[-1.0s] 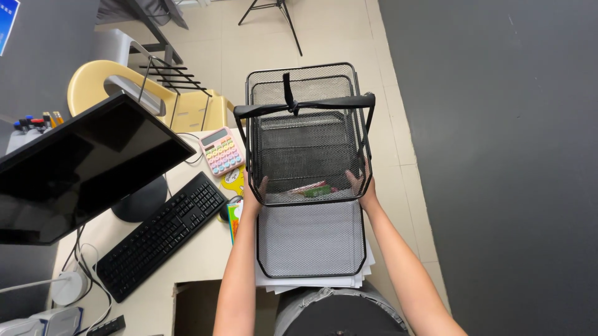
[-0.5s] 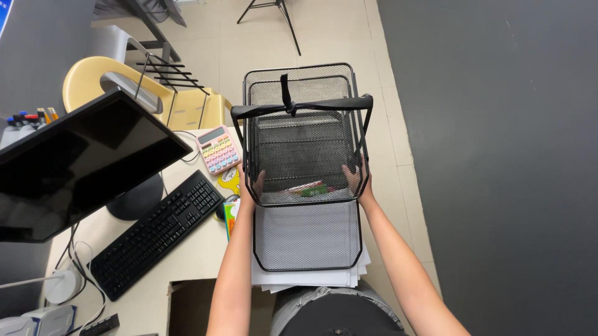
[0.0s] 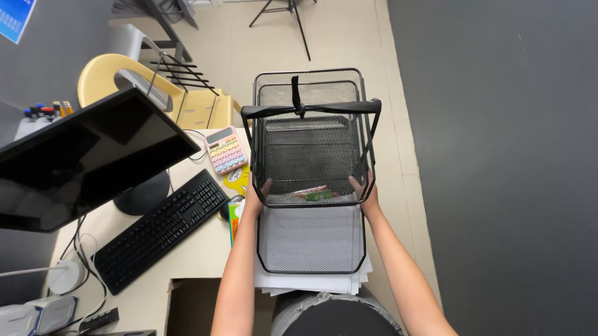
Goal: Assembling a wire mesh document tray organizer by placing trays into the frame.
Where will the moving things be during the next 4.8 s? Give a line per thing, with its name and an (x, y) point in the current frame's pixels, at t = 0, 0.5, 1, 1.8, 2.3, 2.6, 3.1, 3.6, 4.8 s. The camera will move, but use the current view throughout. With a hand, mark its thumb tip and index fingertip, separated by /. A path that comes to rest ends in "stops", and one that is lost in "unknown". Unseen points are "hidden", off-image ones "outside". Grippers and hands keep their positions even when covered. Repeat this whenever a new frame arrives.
black wire mesh tray: (310, 214) (311, 202) (310, 200) (312, 194) (310, 193) (312, 188) (311, 181) (309, 178) (309, 170)

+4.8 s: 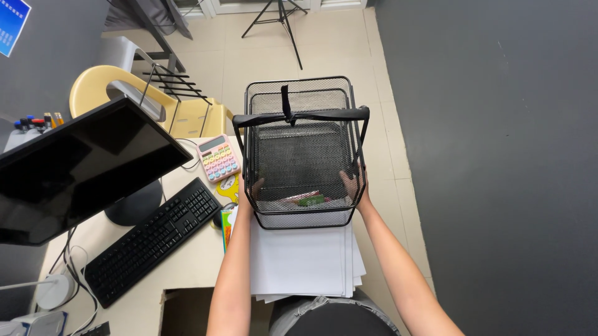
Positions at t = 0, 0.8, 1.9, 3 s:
right hand: (340, 172)/(351, 161) (338, 182)/(348, 165) (340, 181)/(348, 164) (354, 181)/(357, 171)

